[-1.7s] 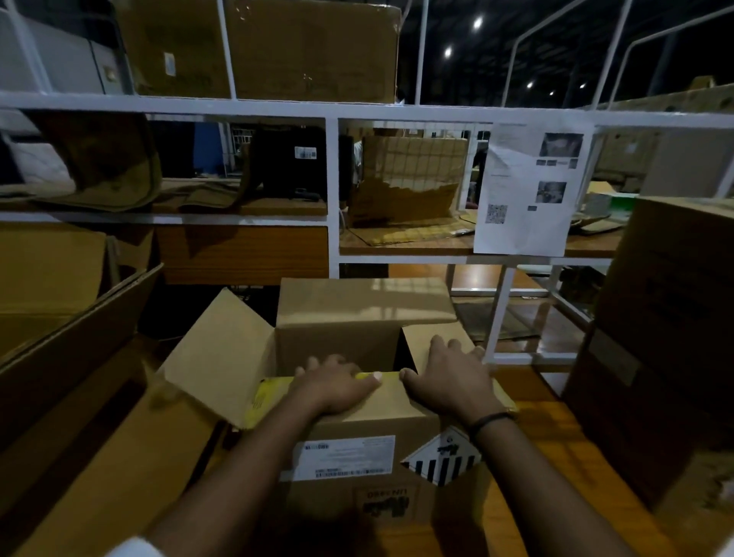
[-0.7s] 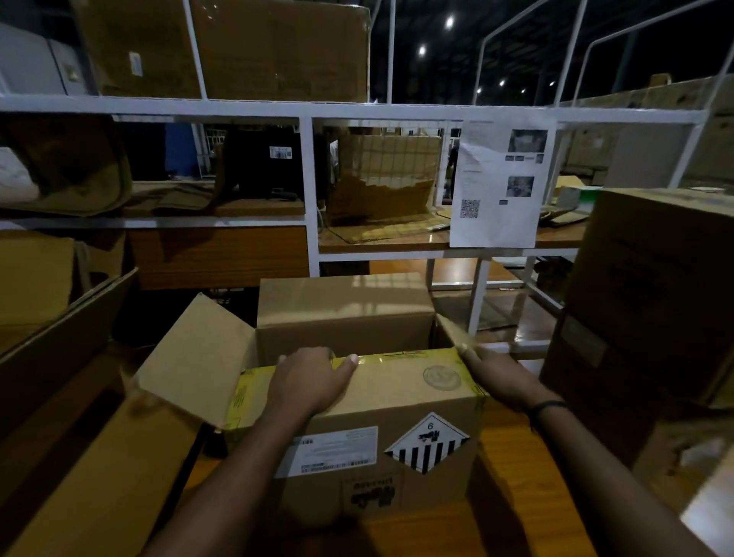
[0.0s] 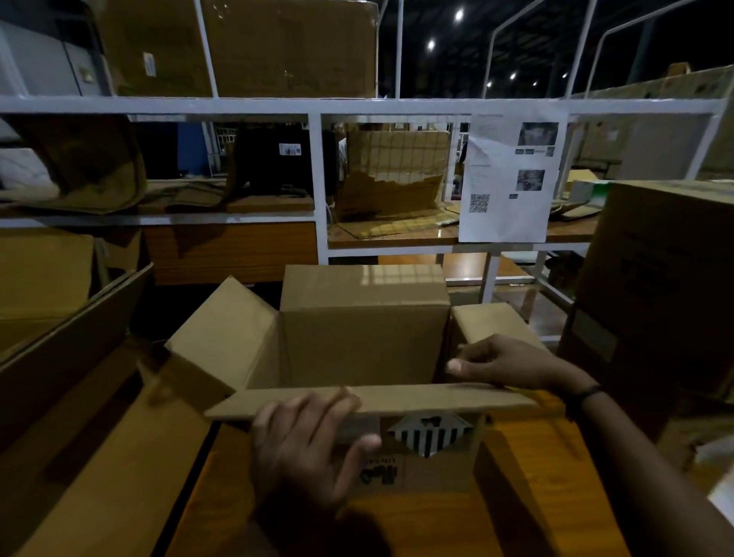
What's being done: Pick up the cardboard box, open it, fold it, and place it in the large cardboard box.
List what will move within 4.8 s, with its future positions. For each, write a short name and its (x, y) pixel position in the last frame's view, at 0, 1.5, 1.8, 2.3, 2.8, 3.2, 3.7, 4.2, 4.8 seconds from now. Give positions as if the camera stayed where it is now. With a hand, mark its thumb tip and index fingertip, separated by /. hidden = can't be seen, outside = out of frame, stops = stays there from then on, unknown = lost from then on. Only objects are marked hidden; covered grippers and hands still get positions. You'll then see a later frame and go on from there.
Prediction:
cardboard box with yellow tape and hazard label: (361, 385) (361, 374) (365, 373) (376, 374) (396, 370) (382, 388) (371, 394) (371, 400) (377, 397)
left hand: (371, 426)/(354, 401) (357, 406)/(324, 397) (358, 402)/(327, 393) (351, 402)/(326, 390) (414, 378)/(401, 415) (359, 391)/(343, 424) (383, 440)/(366, 459) (362, 492)/(350, 465) (377, 502)/(368, 463)
right hand: (447, 367)/(452, 375) (389, 413)/(410, 399) (388, 410)/(410, 397) (411, 418)/(433, 410) (413, 421)/(409, 422) (419, 460)/(424, 445) (386, 476)/(418, 453) (400, 464)/(433, 463) (420, 428)/(426, 436)

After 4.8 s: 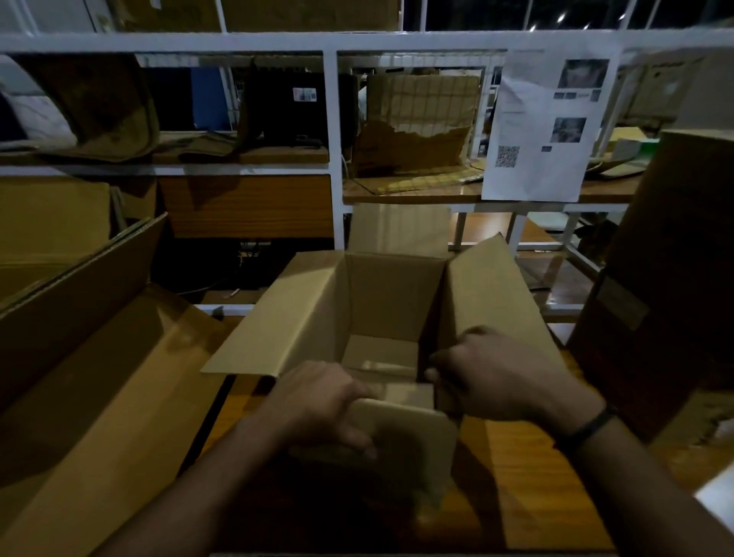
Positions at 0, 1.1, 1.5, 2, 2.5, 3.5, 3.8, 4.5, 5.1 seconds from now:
cardboard box with yellow tape and hazard label: (384, 350) (396, 344) (398, 340) (395, 342) (392, 349) (400, 359) (398, 350) (352, 125) outside
left hand: (379, 448)/(372, 413) (345, 402)/(325, 371) (413, 399)/(394, 358) (414, 397)/(387, 357) (365, 329)/(364, 335) (345, 421)/(302, 354) (320, 395)/(303, 325) (217, 199)/(146, 12) outside
right hand: (426, 382)/(431, 390) (413, 376)/(435, 371) (402, 373)/(427, 370) (457, 325)/(494, 345) (544, 361)/(517, 341) (454, 413)/(495, 351) (455, 397)/(495, 322) (453, 187)/(522, 60) (120, 100)/outside

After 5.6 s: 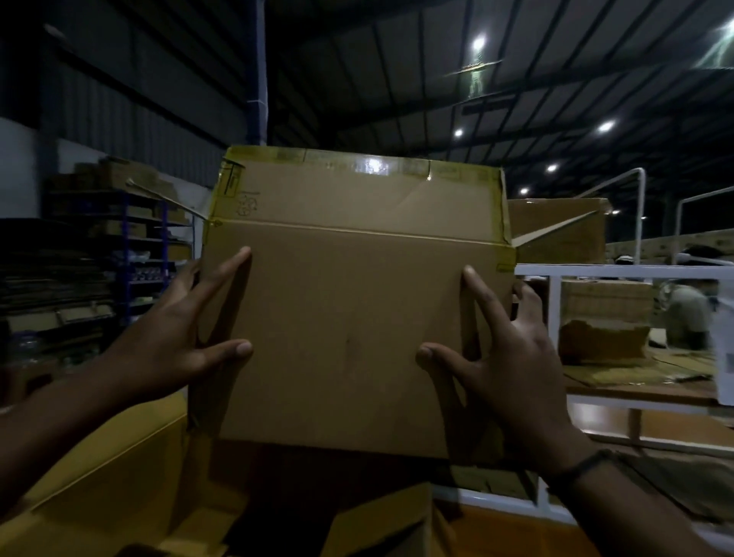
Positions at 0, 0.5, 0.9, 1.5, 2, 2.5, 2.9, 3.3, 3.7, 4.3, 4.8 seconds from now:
cardboard box with yellow tape and hazard label: (353, 316) (292, 351) (263, 372) (276, 446) (268, 471) (267, 487) (271, 486) (289, 483) (284, 480) (282, 476) (280, 475)
left hand: (249, 347)/(245, 246) (150, 390)/(138, 288) (66, 416)/(33, 320) (70, 476)/(56, 381) (81, 429)/(100, 444) (65, 540)/(119, 517) (102, 519)/(113, 542) (142, 503)/(170, 488) (137, 496)/(132, 520) (129, 522)/(113, 546) (134, 513)/(151, 519)
right hand: (428, 351)/(471, 269) (327, 381)/(373, 291) (215, 427)/(260, 326) (238, 516)/(283, 416) (239, 449)/(299, 417) outside/(209, 523) (151, 522)/(201, 547) (224, 481)/(298, 481) (197, 509)/outside (182, 528)/outside (185, 527)/outside

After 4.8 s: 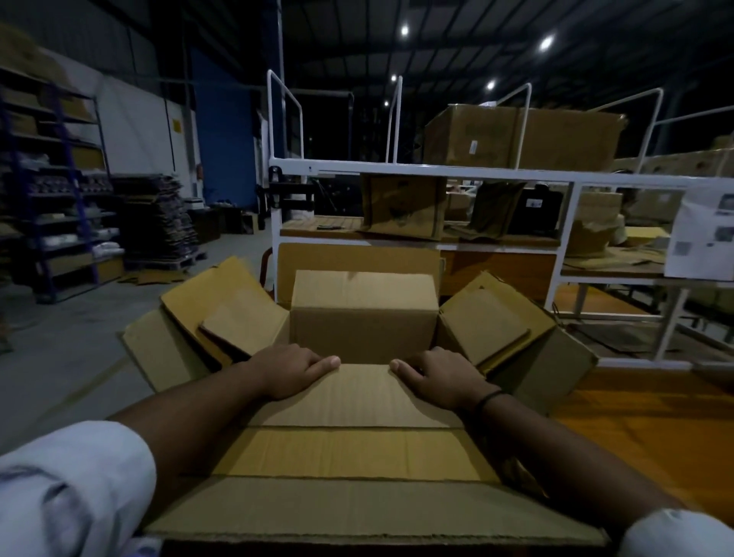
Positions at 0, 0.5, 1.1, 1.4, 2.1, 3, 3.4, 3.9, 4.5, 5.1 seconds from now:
left hand: (340, 358)/(328, 369) (396, 338)/(368, 332) (629, 286)/(596, 273) (717, 312)/(676, 298) outside/(705, 322) outside outside outside outside outside
right hand: (390, 360)/(415, 387) (433, 348)/(439, 333) (639, 307)/(647, 295) (730, 330)/outside outside outside outside outside outside outside

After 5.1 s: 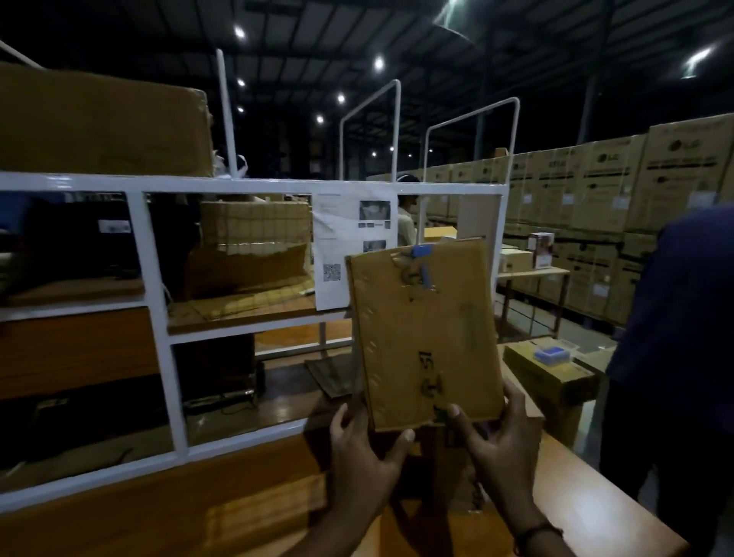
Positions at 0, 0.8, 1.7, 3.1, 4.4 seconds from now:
Dabur Amla cardboard box: (424, 335) (159, 474) (102, 543) outside outside
left hand: (412, 425)/(374, 392) (123, 395)/(48, 367) (155, 458)/(112, 427) (64, 520)/outside (118, 537)/outside
right hand: (448, 407)/(492, 373) (211, 403)/(265, 338) outside/(129, 505) outside/(121, 513) outside/(149, 547)

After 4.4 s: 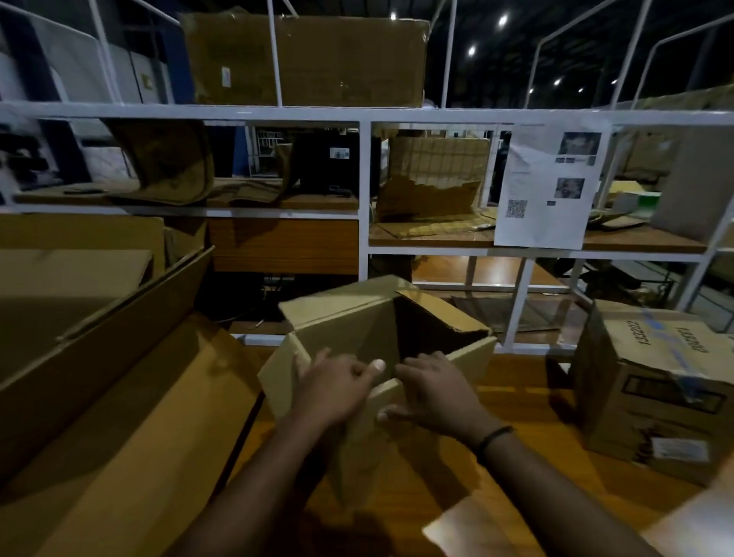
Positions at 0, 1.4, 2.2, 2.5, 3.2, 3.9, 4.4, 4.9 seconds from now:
Dabur Amla cardboard box: (381, 373) (379, 365) (373, 374) (373, 362) (385, 372) (382, 375) (401, 413) (399, 415)
left hand: (378, 359)/(367, 380) (344, 338)/(324, 362) (335, 342)/(321, 365) (329, 338)/(316, 361) (265, 375)/(257, 368) (339, 421)/(321, 387) (361, 388)/(344, 360) (358, 392)/(333, 360)
right hand: (381, 410)/(387, 376) (440, 344)/(446, 359) (389, 315)/(409, 293) (384, 334)/(392, 327) (480, 396)/(498, 381) (442, 410)/(467, 369) (441, 388)/(444, 376) (446, 388)/(463, 363)

